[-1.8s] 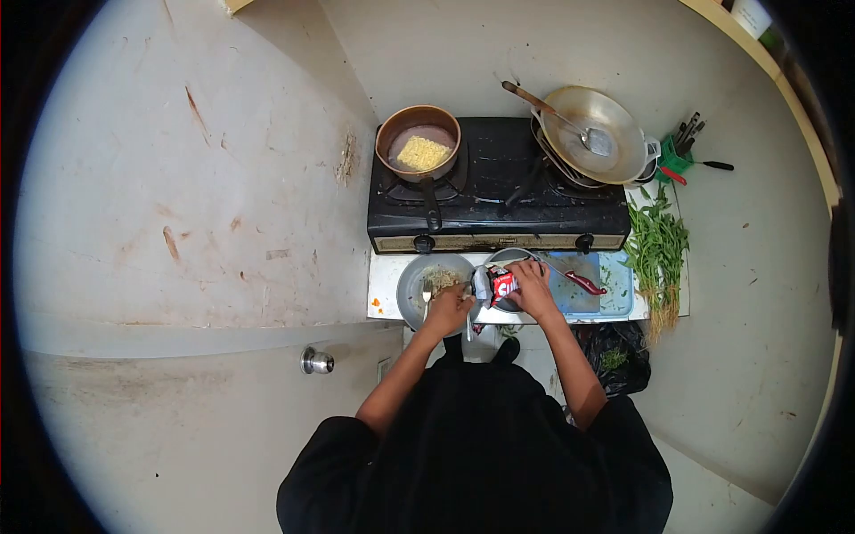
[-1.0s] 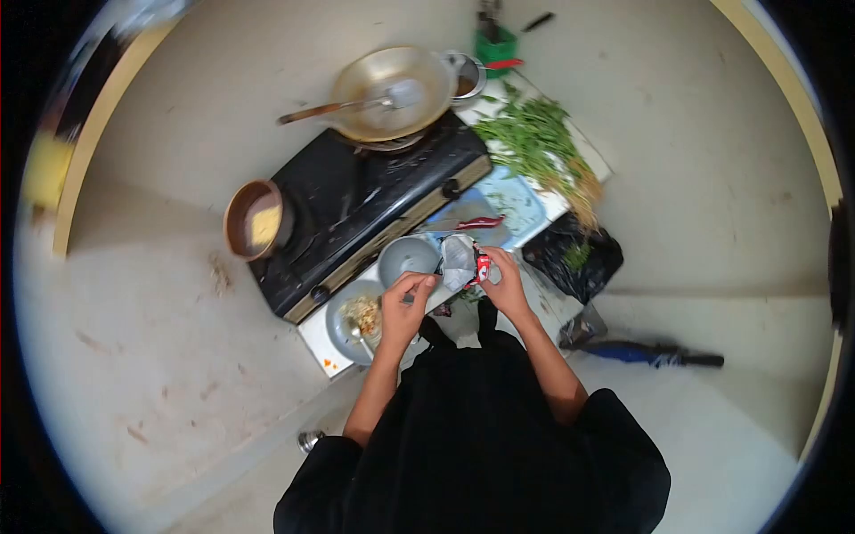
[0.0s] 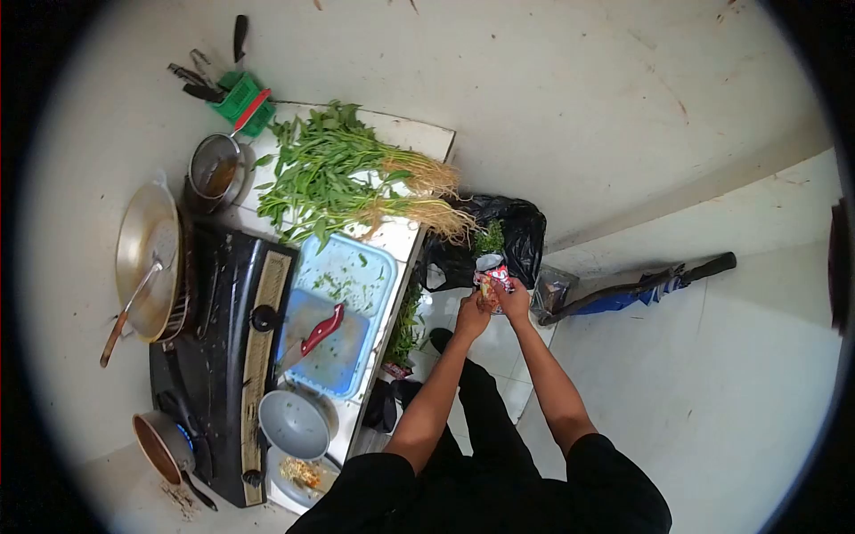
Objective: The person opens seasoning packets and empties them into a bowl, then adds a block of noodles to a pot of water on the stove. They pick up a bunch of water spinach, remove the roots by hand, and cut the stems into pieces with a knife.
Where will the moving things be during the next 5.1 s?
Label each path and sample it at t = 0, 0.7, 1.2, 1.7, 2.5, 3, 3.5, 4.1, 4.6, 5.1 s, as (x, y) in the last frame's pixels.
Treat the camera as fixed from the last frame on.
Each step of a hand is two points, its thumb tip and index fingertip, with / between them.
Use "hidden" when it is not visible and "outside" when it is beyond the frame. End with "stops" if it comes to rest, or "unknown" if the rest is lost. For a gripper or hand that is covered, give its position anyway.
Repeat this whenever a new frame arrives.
red and white noodle wrapper: (492, 280) (493, 231) (493, 232) (491, 243) stops
left hand: (486, 298)/(480, 287) (478, 306)/(475, 301) (457, 321)/(459, 314) (432, 364)/(431, 355) (356, 505)/(351, 496) (329, 517)/(331, 500) (332, 515)/(338, 507) (342, 508)/(344, 504) (310, 494)/(312, 488) (312, 397)/(319, 389)
right hand: (491, 278)/(504, 277) (484, 236)/(504, 216) (492, 244)/(512, 222) (436, 356)/(443, 337) (329, 461)/(334, 452) (321, 464)/(325, 457) (338, 486)/(345, 474) (338, 487)/(345, 471) (347, 436)/(351, 421) (387, 227)/(384, 215)

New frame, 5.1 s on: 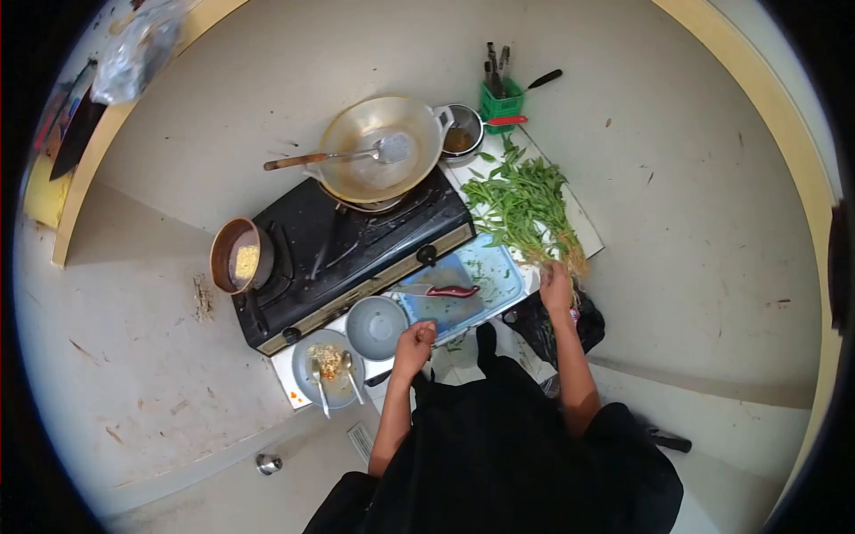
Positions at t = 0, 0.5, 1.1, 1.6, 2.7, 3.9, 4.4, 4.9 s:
bunch of water spinach: (514, 224) (514, 224) (524, 227) (521, 225) (523, 231) (526, 244) (535, 235) (529, 235)
water spinach stalk: hidden hidden hidden hidden hidden hidden (505, 207) (479, 237)
left hand: (433, 324)/(434, 323) (486, 312)/(486, 309) (480, 293)/(482, 292) (495, 293)/(496, 291) (531, 234)/(525, 239) (508, 199)/(512, 207) (501, 175)/(506, 177) (478, 252)/(466, 251)
right hand: (542, 272)/(545, 264) (551, 250)/(551, 245) (554, 230)/(553, 231) (544, 256)/(555, 232) (546, 253)/(536, 254) (541, 274)/(541, 259) (550, 271)/(553, 259) (543, 261)/(549, 247)

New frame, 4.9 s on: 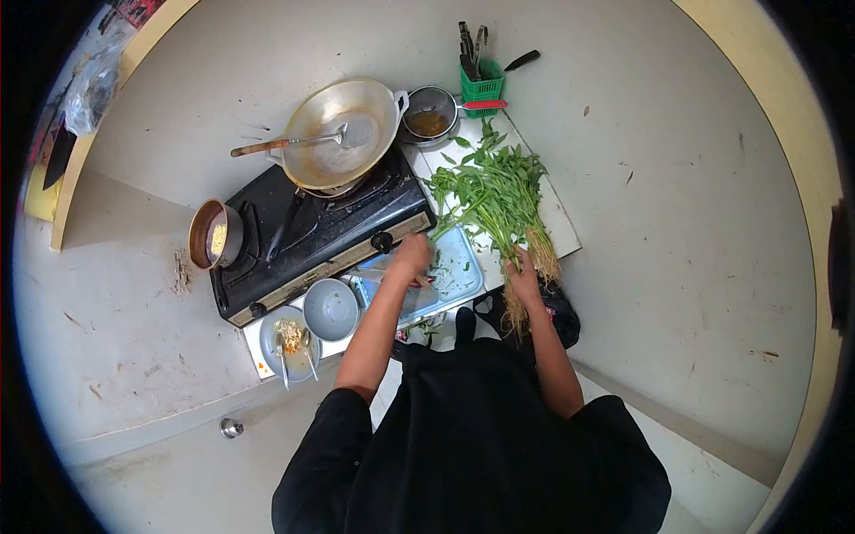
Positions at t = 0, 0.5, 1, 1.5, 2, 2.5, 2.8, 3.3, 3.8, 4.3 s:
water spinach stalk: (438, 227) (416, 209) (410, 250) stops
left hand: (433, 242)/(424, 240) (412, 206)/(406, 213) (460, 244)/(450, 240) (488, 214)/(481, 228) (469, 188)/(467, 202) (489, 211)/(489, 219) (503, 232)/(496, 223) (490, 230)/(455, 222) (493, 226)/(487, 231) (500, 235)/(494, 236)

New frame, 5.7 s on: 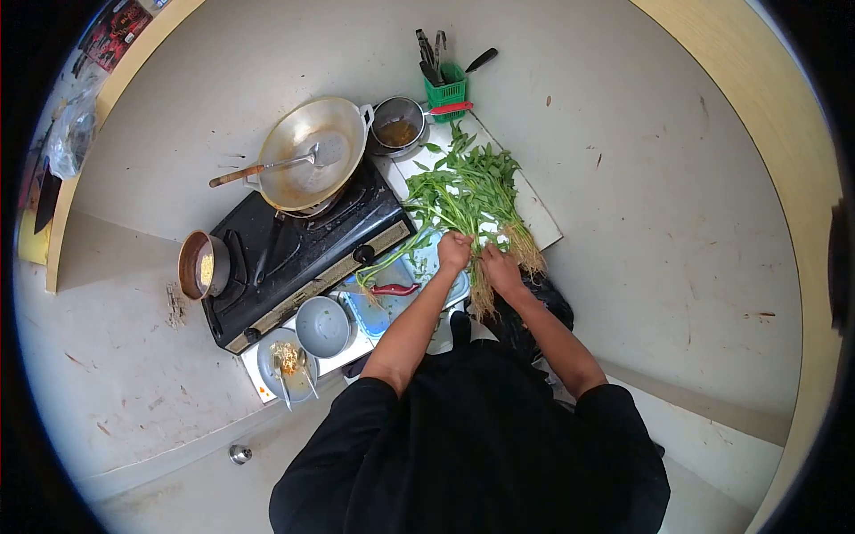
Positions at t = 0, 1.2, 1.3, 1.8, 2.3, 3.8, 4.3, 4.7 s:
bunch of water spinach: (462, 227) (470, 226) (471, 225) (473, 221) (476, 228) (293, 257) stops
water spinach stalk: (391, 258) (391, 258) (391, 258) (391, 258) (391, 258) (381, 274) (360, 271) (349, 280)
water spinach stalk: hidden hidden hidden (463, 212) (442, 178) (269, 324) (292, 298) (301, 300)
left hand: (474, 233)/(466, 240) (470, 230)/(464, 235) (473, 225)/(466, 229) (481, 225)/(475, 230) (454, 179)/(454, 175) (278, 325)/(277, 313) (295, 293)/(302, 294) (327, 282)/(335, 289)
right hand: (482, 259)/(485, 253) (485, 265)/(487, 260) (485, 264)/(489, 255) (476, 263)/(493, 244) (494, 258)/(501, 239) (379, 283)/(378, 277) (355, 276)/(352, 267) (338, 294)/(336, 277)

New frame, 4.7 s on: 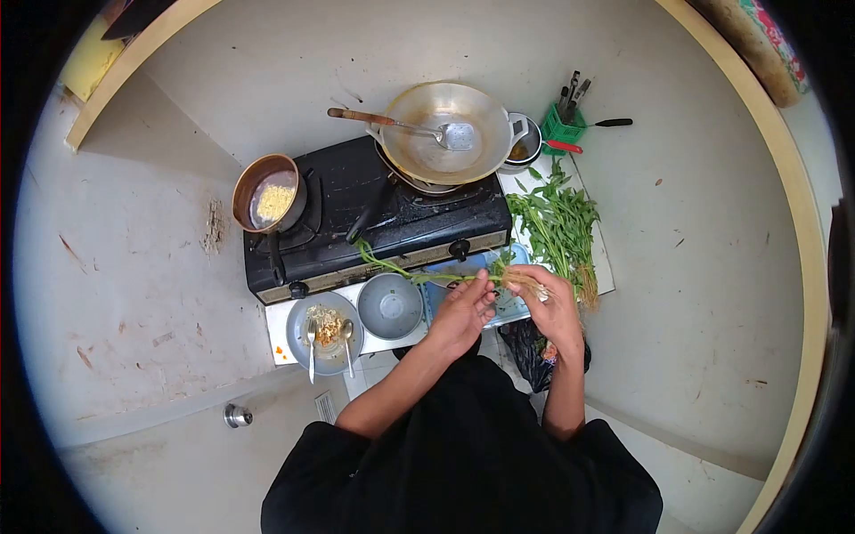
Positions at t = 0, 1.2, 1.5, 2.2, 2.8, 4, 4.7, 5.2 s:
water spinach stalk: (506, 274) (571, 270) (543, 257) (504, 270) (429, 265) (431, 296) stops
water spinach stalk: (448, 278) (565, 267) (538, 257) (501, 269) (425, 264) (429, 301) stops
red-handled knife: (452, 284) (452, 284) (452, 284) (453, 285) (454, 286) (516, 315) (495, 315) (490, 321)
left hand: (479, 269)/(483, 278) (570, 288)/(568, 261) (543, 266)/(538, 250) (508, 267)/(515, 270) (441, 256)/(439, 268) (473, 280)/(473, 275) (464, 277)/(464, 271) (470, 290)/(470, 284)
right hand: (511, 285)/(511, 269) (595, 253)/(590, 249) (567, 251)/(561, 242) (519, 247)/(514, 247) (464, 302)/(472, 281) (518, 329)/(516, 328) (500, 329)/(503, 329) (498, 336)/(501, 338)

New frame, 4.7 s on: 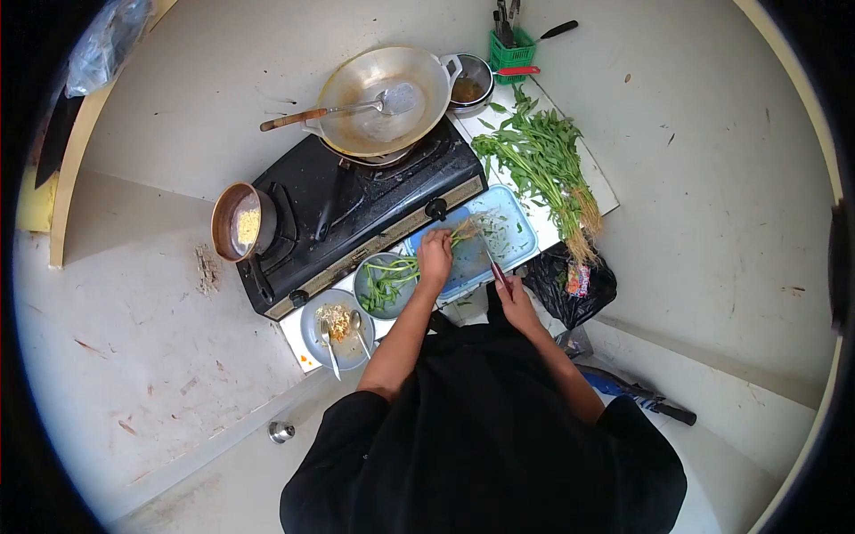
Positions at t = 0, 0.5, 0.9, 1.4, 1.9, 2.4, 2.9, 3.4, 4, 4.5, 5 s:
red-handled knife: (494, 266) (491, 272) (488, 277) (484, 282) (478, 284) (475, 285) (476, 277) (490, 285) (490, 273) stops
left hand: (449, 236)/(447, 230) (459, 248)/(457, 242) (461, 248)/(459, 244) (460, 248)/(458, 245) (460, 248)/(459, 245) (460, 248)/(458, 246) (461, 247)/(461, 245) stops
right hand: (498, 280)/(504, 279) (499, 288)/(505, 288) (496, 293)/(498, 293) (491, 299)/(493, 296) (479, 299)/(485, 301) (478, 298)/(483, 301) (476, 293)/(481, 294) (493, 297)/(497, 300) (495, 285)/(500, 285) stops

